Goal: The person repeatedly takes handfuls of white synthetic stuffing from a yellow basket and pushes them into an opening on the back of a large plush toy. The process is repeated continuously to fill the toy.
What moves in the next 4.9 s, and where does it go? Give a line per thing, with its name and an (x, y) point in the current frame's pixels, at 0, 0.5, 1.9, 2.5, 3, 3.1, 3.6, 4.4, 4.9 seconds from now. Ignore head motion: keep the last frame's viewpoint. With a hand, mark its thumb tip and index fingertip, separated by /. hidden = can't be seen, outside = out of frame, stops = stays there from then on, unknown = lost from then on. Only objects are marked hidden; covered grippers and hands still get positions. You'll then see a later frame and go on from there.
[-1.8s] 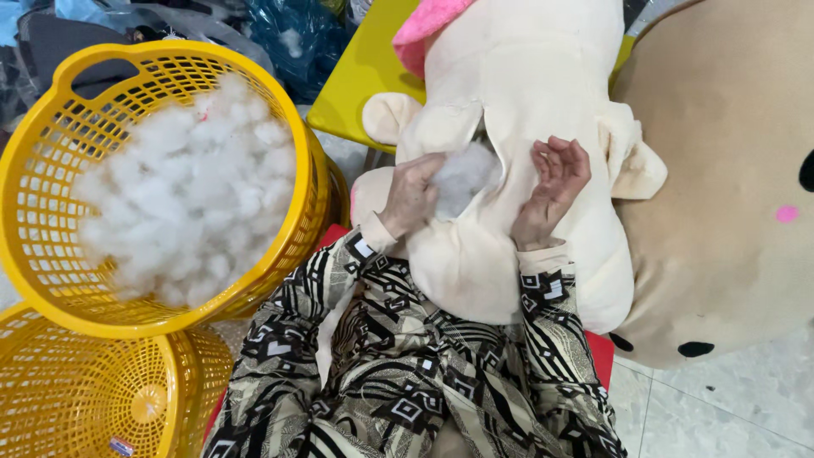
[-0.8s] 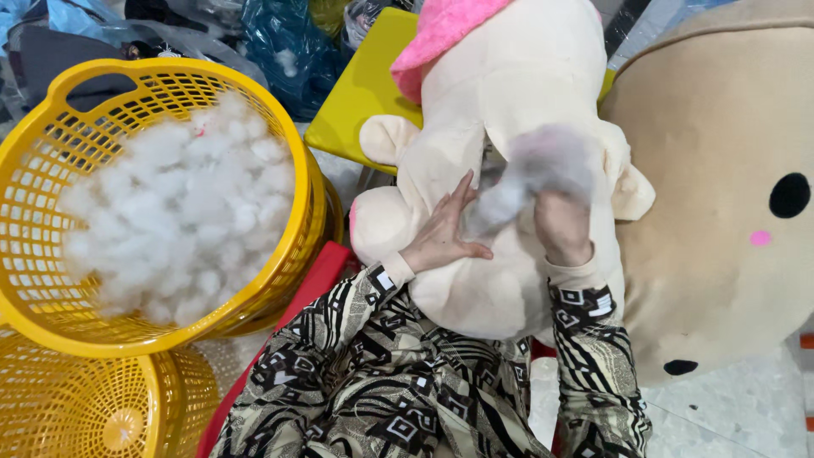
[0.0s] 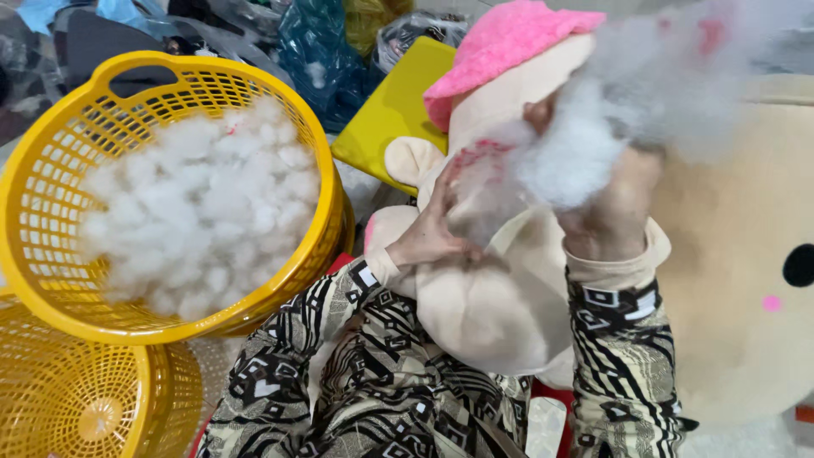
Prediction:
cream plush toy with pink hat: (528, 204) (534, 176) stops
pink-flecked white stuffing clump: (610, 121) (305, 130) (316, 105) (189, 218) (219, 238) (210, 244) (270, 221) (247, 230) (225, 255)
left hand: (480, 255)/(463, 165) (221, 168)/(279, 158) (210, 229)/(203, 210) (177, 232)/(160, 204) (191, 238)/(182, 229) (157, 239)/(154, 230) (220, 267)/(203, 245) (240, 254)/(235, 249) (179, 264)/(144, 241)
right hand: (595, 101)/(587, 74) (311, 142)/(304, 110) (285, 100)/(286, 114) (210, 256)/(198, 165) (238, 241)/(227, 238) (260, 225)/(237, 220) (289, 156)/(287, 146) (261, 170)/(262, 174) (294, 233)/(239, 190)

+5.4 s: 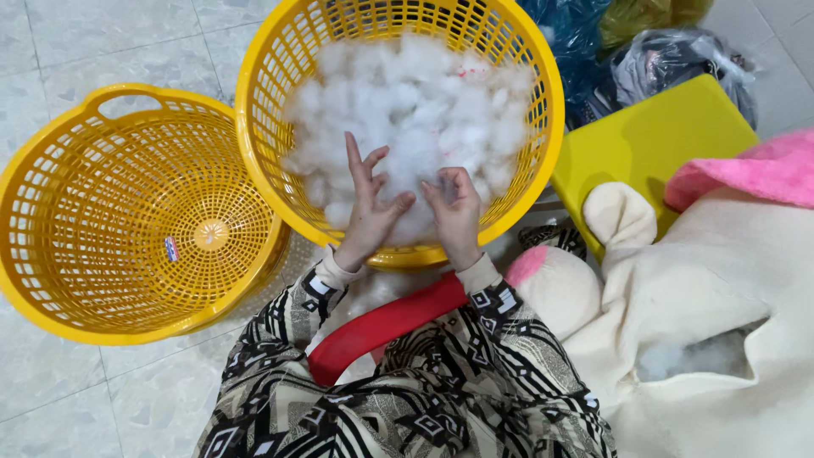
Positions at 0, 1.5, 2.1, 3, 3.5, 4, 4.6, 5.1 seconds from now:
pink-flecked white stuffing clump: (410, 193) (406, 196) (410, 198) (431, 198) (398, 189) (376, 184) (424, 190) (389, 202)
left hand: (416, 199)/(363, 139) (373, 183)/(400, 153) (382, 213)/(367, 146) (407, 217)/(416, 203) (368, 179)/(349, 144) (270, 178)/(277, 173) (414, 205)/(415, 196) (346, 212)/(340, 211)
right hand: (423, 186)/(435, 178) (406, 211)/(398, 195) (439, 197)/(462, 147) (464, 176)/(458, 178) (429, 199)/(442, 160) (443, 195)/(444, 199) (433, 203)/(430, 190) (577, 150)/(567, 156)

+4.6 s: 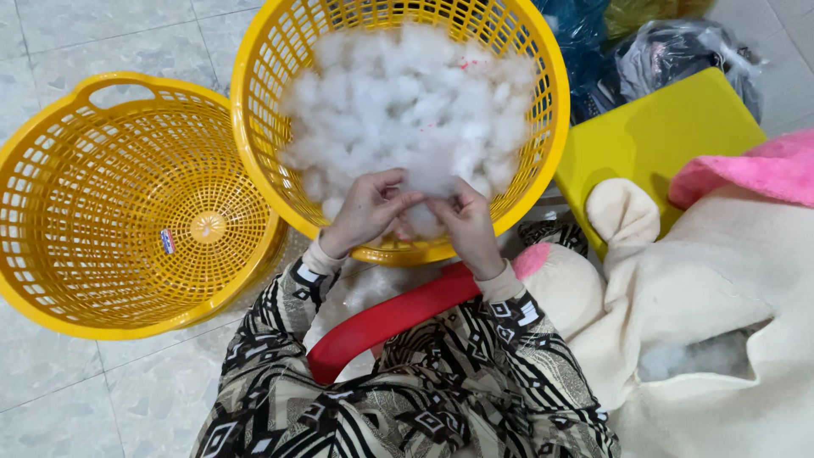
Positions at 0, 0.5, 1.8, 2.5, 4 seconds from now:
cream plush toy with pink hat: (722, 322) (722, 322) (774, 375) (750, 367) (741, 347)
pink-flecked white stuffing clump: (426, 184) (391, 197) hidden hidden hidden
small white stuffing wad: hidden hidden (715, 357) (637, 330) (655, 327)
left hand: (416, 199)/(417, 191) (348, 206)/(342, 205) (695, 363)/(713, 344) (639, 312)/(656, 315) (619, 308)/(623, 306)
right hand: (435, 198)/(433, 185) (581, 147)/(572, 153) (752, 409)/(768, 404) (794, 447)/outside (615, 345)/(702, 314)

